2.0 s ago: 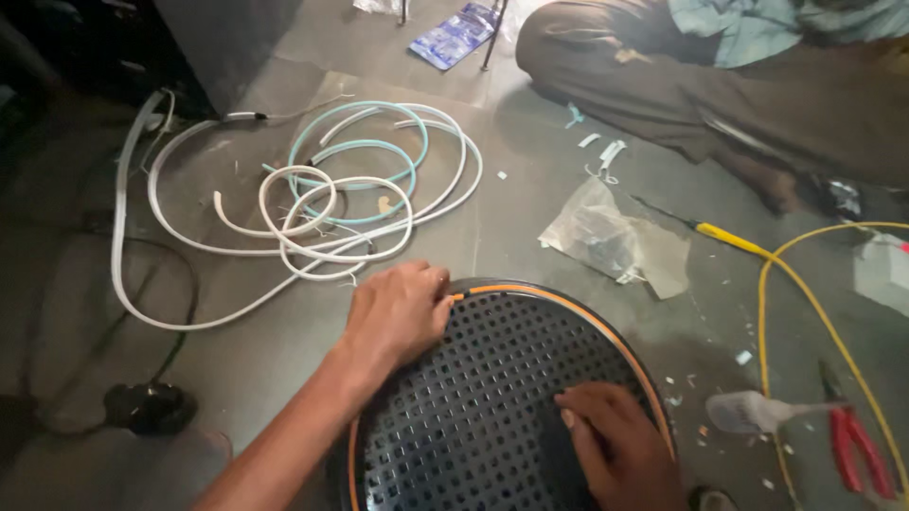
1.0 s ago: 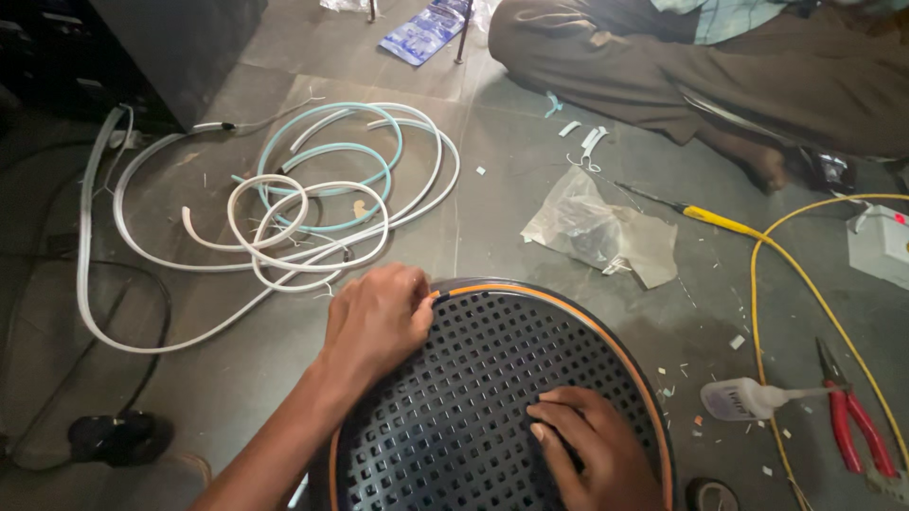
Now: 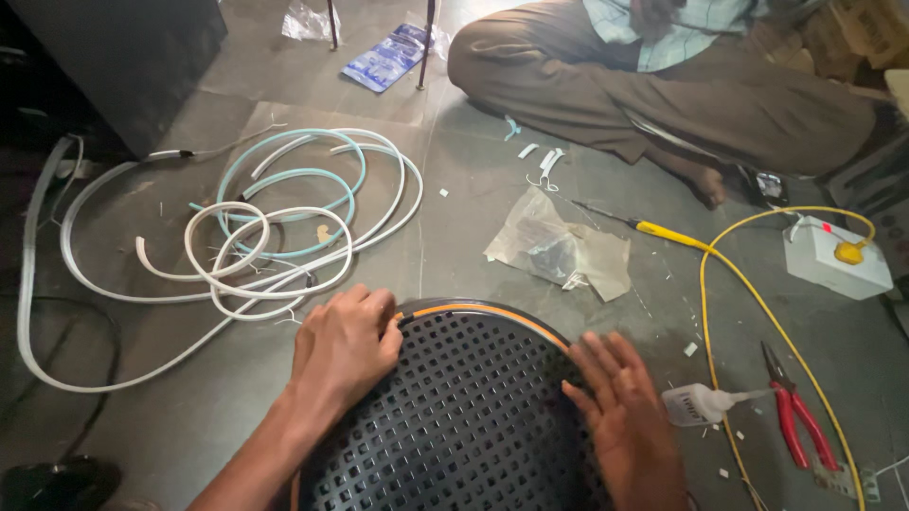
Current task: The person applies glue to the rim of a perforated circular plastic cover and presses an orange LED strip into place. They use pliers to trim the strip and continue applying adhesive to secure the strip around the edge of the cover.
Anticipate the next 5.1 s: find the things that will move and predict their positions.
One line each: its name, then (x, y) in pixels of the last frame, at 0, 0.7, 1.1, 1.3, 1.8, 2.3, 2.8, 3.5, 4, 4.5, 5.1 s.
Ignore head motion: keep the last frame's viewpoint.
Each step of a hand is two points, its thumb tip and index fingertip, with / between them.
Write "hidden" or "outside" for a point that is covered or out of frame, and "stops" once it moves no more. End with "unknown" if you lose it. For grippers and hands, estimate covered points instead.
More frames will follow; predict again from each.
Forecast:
blue-handled cutting pliers: hidden hidden hidden hidden (515, 244) (515, 244) (469, 271) (450, 261) (513, 192) (603, 395) (557, 446)

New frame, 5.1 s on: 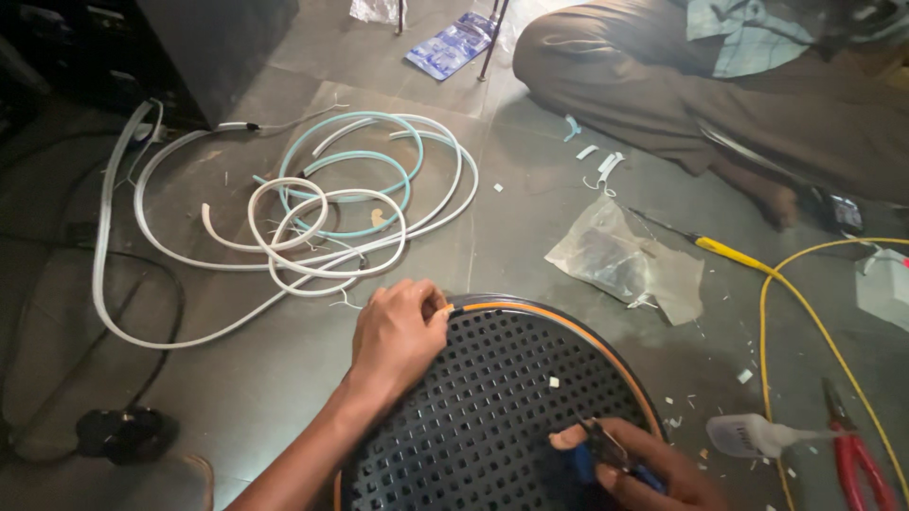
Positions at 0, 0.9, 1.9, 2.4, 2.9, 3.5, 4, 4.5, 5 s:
orange LED strip: (500, 305) (508, 303) (447, 309) (450, 317) (447, 323) (447, 327) (447, 323) (444, 330) (481, 318)
blue-handled cutting pliers: (604, 453) (597, 441) (469, 330) (468, 327) (470, 327) (471, 328) (476, 320) (473, 322) (597, 323)
left hand: (443, 313)/(436, 310) (450, 313)/(440, 313) (445, 299)/(446, 304) (448, 311)/(448, 310) (448, 310)/(451, 309) (445, 319)/(449, 313) (446, 318)/(442, 316) (448, 330)/(450, 331) (419, 319)/(428, 304)
right hand: (605, 476)/(588, 439) (587, 463)/(566, 433) (468, 348)/(478, 321) (459, 338)/(464, 314) (450, 342)/(478, 335) (441, 347)/(469, 330) (454, 328)/(473, 321) (441, 328)/(455, 312) (571, 328)/(593, 306)

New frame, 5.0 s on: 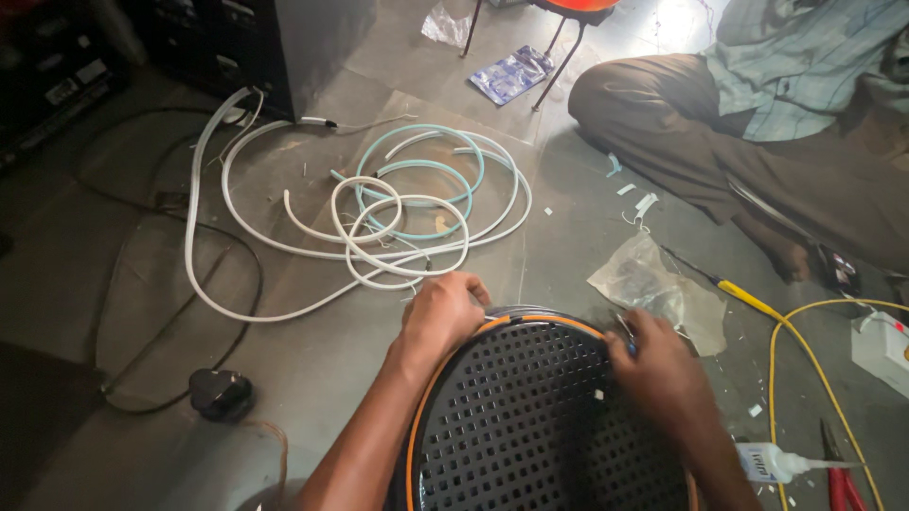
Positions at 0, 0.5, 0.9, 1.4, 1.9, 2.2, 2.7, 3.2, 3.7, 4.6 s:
orange LED strip: (533, 318) (536, 315) (494, 321) (487, 326) (487, 323) (491, 319) (539, 315) (537, 317) (535, 321) (531, 322)
blue-handled cutting pliers: (628, 338) (641, 327) (661, 356) stops
white glue bottle: (767, 463) (767, 463) (767, 463) (767, 463) (767, 463) (767, 463) (767, 463) (748, 466) (781, 443) (551, 389)
left hand: (477, 311)/(484, 299) (482, 299)/(478, 299) (484, 294)/(477, 291) (455, 327)/(457, 320) (447, 332)/(453, 328) (453, 331)/(463, 318) (443, 335)/(455, 327) (440, 347)/(452, 331) (441, 352)/(467, 316) (448, 361)/(463, 343)
right hand: (612, 337)/(630, 321) (625, 319)/(637, 310) (508, 329)/(497, 312) (517, 332)/(499, 319) (512, 331)/(496, 314) (518, 327)/(502, 303) (633, 498)/(633, 499) (744, 491)/(778, 498) (775, 436)/(781, 437) (557, 411)/(555, 373)

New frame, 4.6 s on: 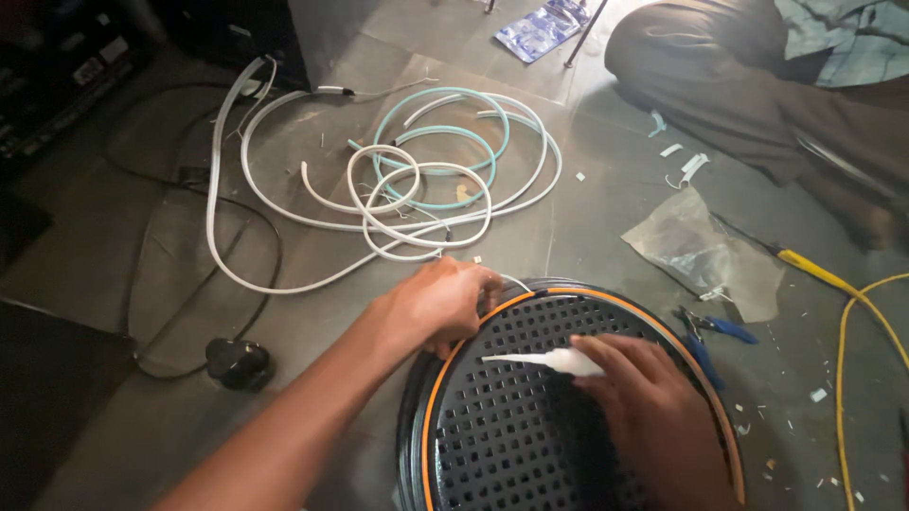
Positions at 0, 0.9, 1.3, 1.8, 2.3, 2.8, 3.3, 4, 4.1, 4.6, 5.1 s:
white glue bottle: (579, 362) (557, 322) (568, 324) (601, 330) (589, 323) (588, 309) (586, 311) (622, 316) (619, 314) (611, 303) (619, 302)
left hand: (471, 330)/(487, 312) (466, 321)/(481, 311) (474, 325)/(477, 314) (474, 326)/(484, 312) (470, 325)/(492, 305) (468, 324)/(487, 309) (469, 323)/(486, 309) (472, 327)/(513, 296) stops
right hand: (587, 385)/(586, 345) (574, 348)/(545, 308) (582, 342)/(561, 307) (605, 350)/(611, 310) (600, 341)/(597, 301) (595, 321)/(578, 289) (603, 323)/(588, 291) (626, 334)/(632, 297) (627, 334)/(629, 298) (623, 318)/(616, 285) (626, 317)/(623, 282)

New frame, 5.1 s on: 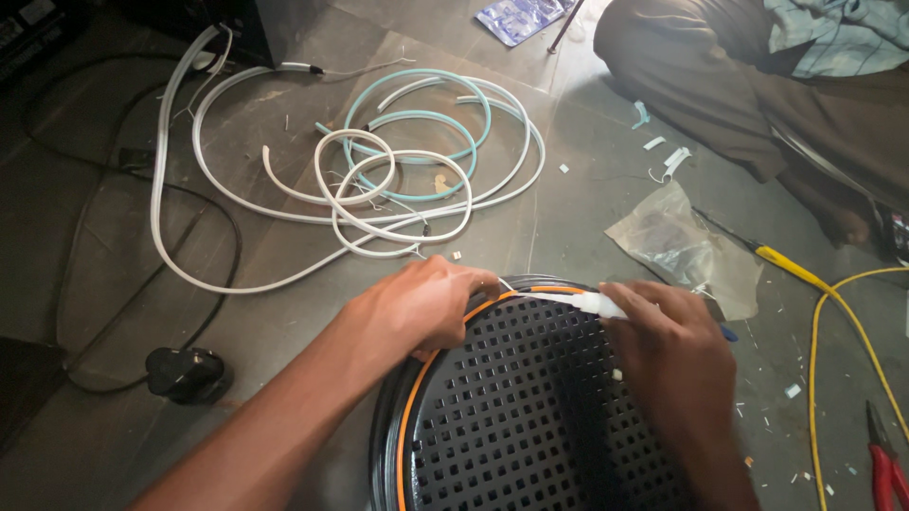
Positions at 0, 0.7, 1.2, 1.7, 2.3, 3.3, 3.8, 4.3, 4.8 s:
orange LED strip: (543, 290) (544, 286) (543, 283) (544, 284) (541, 287) (567, 290) stops
white glue bottle: (604, 305) (733, 394) (696, 404) (680, 407) (673, 410) (775, 403) (768, 391) stops
left hand: (453, 333)/(494, 297) (444, 331)/(498, 292) (443, 328)/(504, 290) (442, 329)/(496, 293) (452, 323)/(502, 292) (449, 304)/(438, 274) (458, 308)/(445, 280) (468, 314)/(451, 283) (468, 315)/(439, 294)
right hand: (611, 321)/(608, 284) (720, 410)/(730, 375) (693, 422)/(702, 389) (674, 423)/(686, 390) (666, 423)/(678, 389) (769, 404)/(806, 406) (749, 414)/(794, 411) (678, 368)/(686, 352) (679, 372)/(680, 360)

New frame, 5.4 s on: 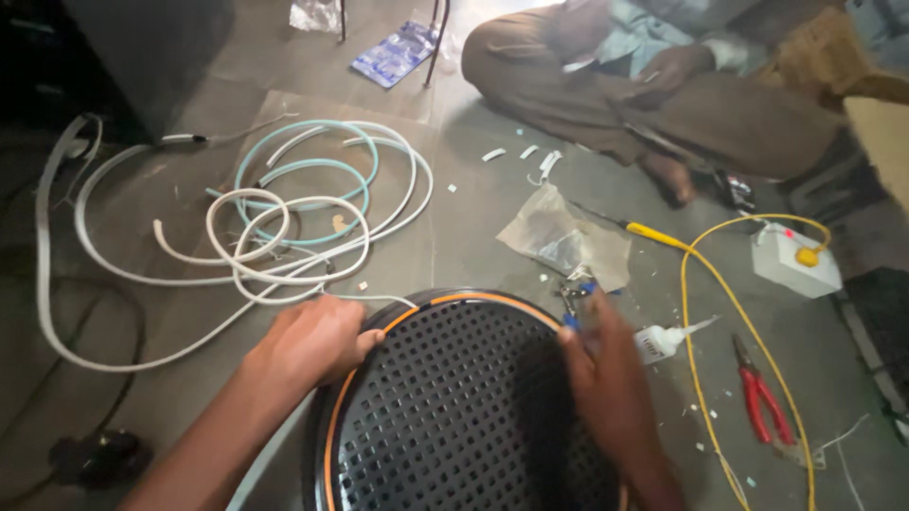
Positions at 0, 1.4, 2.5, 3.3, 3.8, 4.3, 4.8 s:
black perforated round cover: (473, 414) (473, 393) (465, 346) (465, 361) (538, 369) outside outside
orange LED strip: (466, 295) (470, 237) (482, 211) (494, 204) (619, 125) outside hidden
left hand: (382, 339)/(350, 338) (374, 318)/(356, 280) (357, 271)/(372, 236) (341, 269)/(371, 262) (381, 354)/(416, 227) outside unknown
right hand: (572, 334)/(599, 295) (603, 425)/(631, 418) (577, 410)/(604, 401) (585, 423)/(606, 397) (724, 452)/(744, 413) outside unknown

